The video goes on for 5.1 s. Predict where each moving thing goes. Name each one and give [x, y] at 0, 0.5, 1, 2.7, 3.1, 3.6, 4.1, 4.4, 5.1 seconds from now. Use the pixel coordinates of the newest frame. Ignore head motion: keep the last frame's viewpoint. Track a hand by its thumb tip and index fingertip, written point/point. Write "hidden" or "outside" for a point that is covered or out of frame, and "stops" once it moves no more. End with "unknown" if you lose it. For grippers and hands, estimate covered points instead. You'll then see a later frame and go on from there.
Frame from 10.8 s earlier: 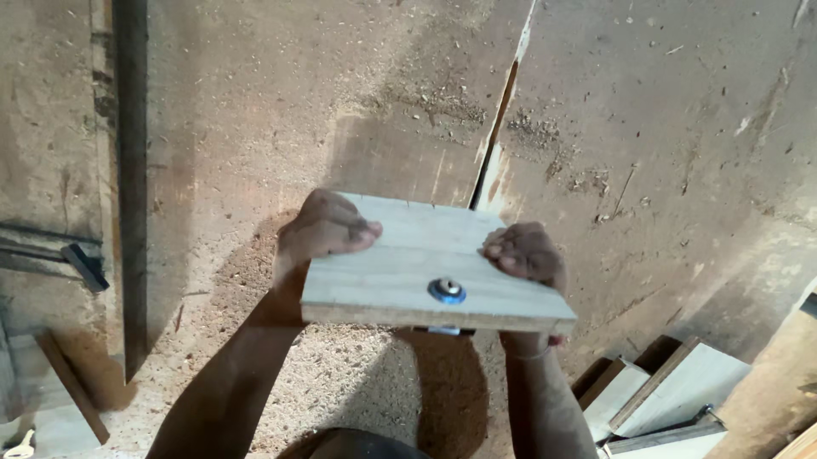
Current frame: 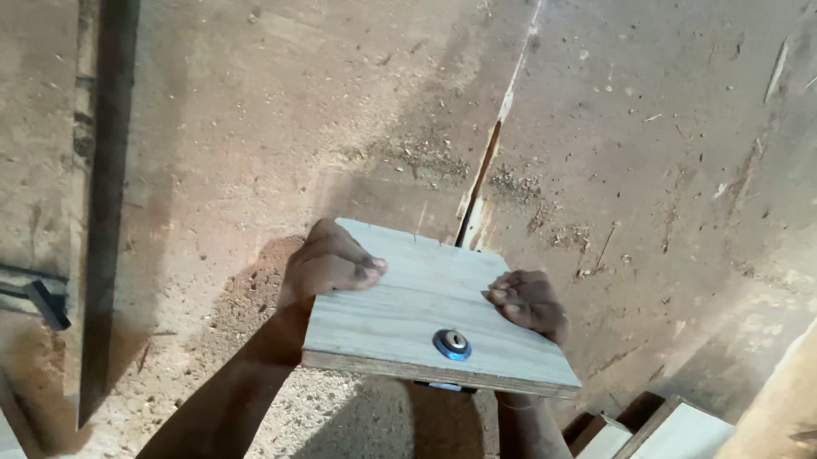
grey laminated plywood panel with blue lock: [437, 307] [471, 287] [487, 355] [507, 330] [512, 281] [498, 335] [517, 302] [521, 290] [512, 305]
right hand: [505, 334]/[506, 308] [553, 316]/[543, 296] [580, 412]/[561, 352] [571, 345]/[565, 333] [585, 327]/[576, 291] [589, 333]/[574, 301] [594, 381]/[578, 321] [585, 355]/[574, 320] [587, 347]/[573, 312]

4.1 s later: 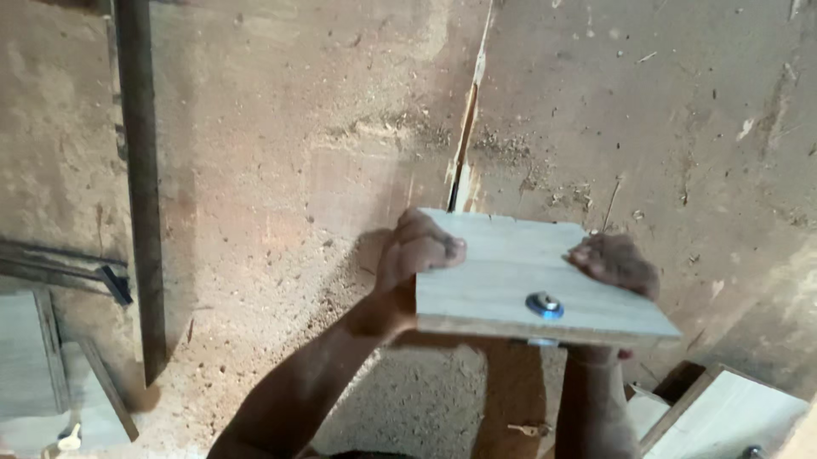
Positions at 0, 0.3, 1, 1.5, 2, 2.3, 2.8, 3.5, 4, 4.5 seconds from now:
grey laminated plywood panel with blue lock: [523, 275] [528, 264] [520, 280] [522, 294] [517, 309] [515, 302] [525, 252] [514, 287] [516, 280] [507, 322]
right hand: [612, 354]/[598, 294] [602, 328]/[595, 293] [606, 320]/[594, 285] [611, 322]/[596, 283] [604, 312]/[590, 284] [600, 308]/[592, 275] [604, 321]/[601, 280] [576, 312]/[580, 281] [595, 333]/[593, 287] [595, 350]/[588, 298]

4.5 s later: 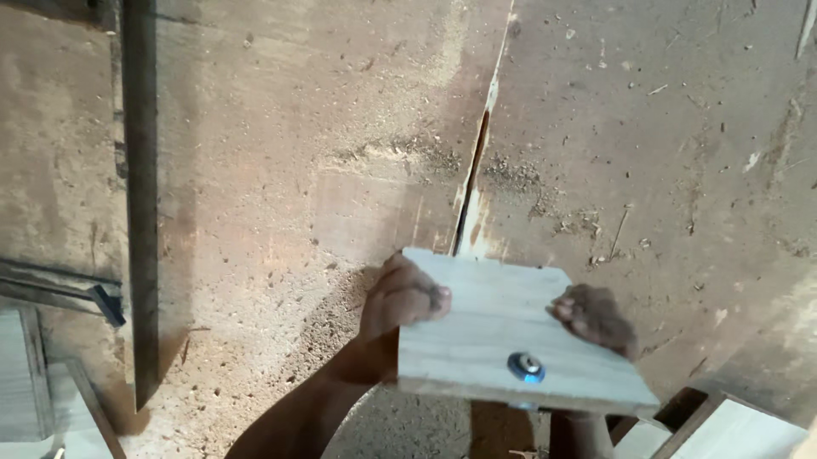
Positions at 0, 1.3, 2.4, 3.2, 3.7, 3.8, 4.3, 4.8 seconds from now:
grey laminated plywood panel with blue lock: [506, 330] [507, 330] [502, 305] [501, 293] [493, 329] [491, 327] [504, 312] [500, 300]
right hand: [593, 360]/[586, 306] [599, 339]/[592, 295] [583, 320]/[588, 276] [575, 338]/[576, 291] [562, 320]/[569, 300] [559, 317]/[566, 299] [589, 335]/[587, 311] [592, 330]/[580, 303]

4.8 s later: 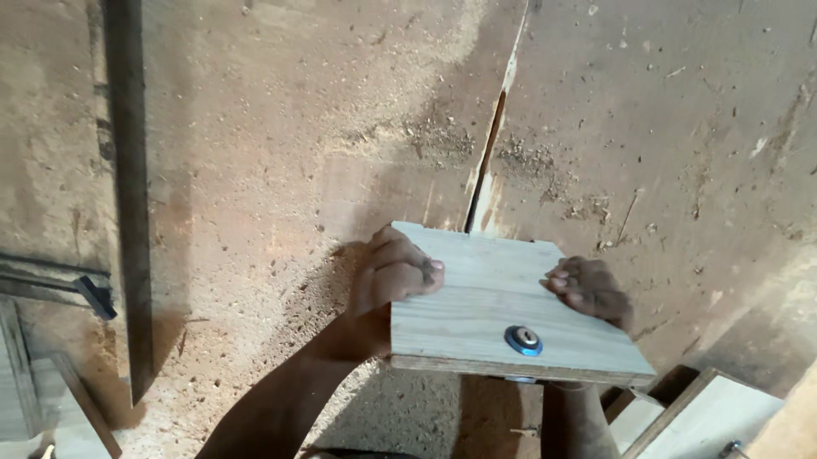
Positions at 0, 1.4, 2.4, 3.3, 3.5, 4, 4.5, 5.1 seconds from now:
grey laminated plywood panel with blue lock: [499, 303] [510, 299] [515, 296] [534, 282] [541, 275] [529, 276] [523, 283] [528, 282]
left hand: [447, 287]/[436, 290] [457, 292]/[445, 287] [469, 285]/[460, 272] [483, 275]/[472, 262] [485, 271]/[473, 259] [474, 266]/[462, 256] [477, 266]/[464, 258] [484, 262]/[466, 253]
right hand: [587, 333]/[575, 307] [590, 316]/[586, 294] [584, 305]/[588, 297] [604, 269]/[607, 260] [610, 282]/[607, 273] [618, 290]/[605, 271] [624, 332]/[593, 285] [582, 273]/[586, 277]

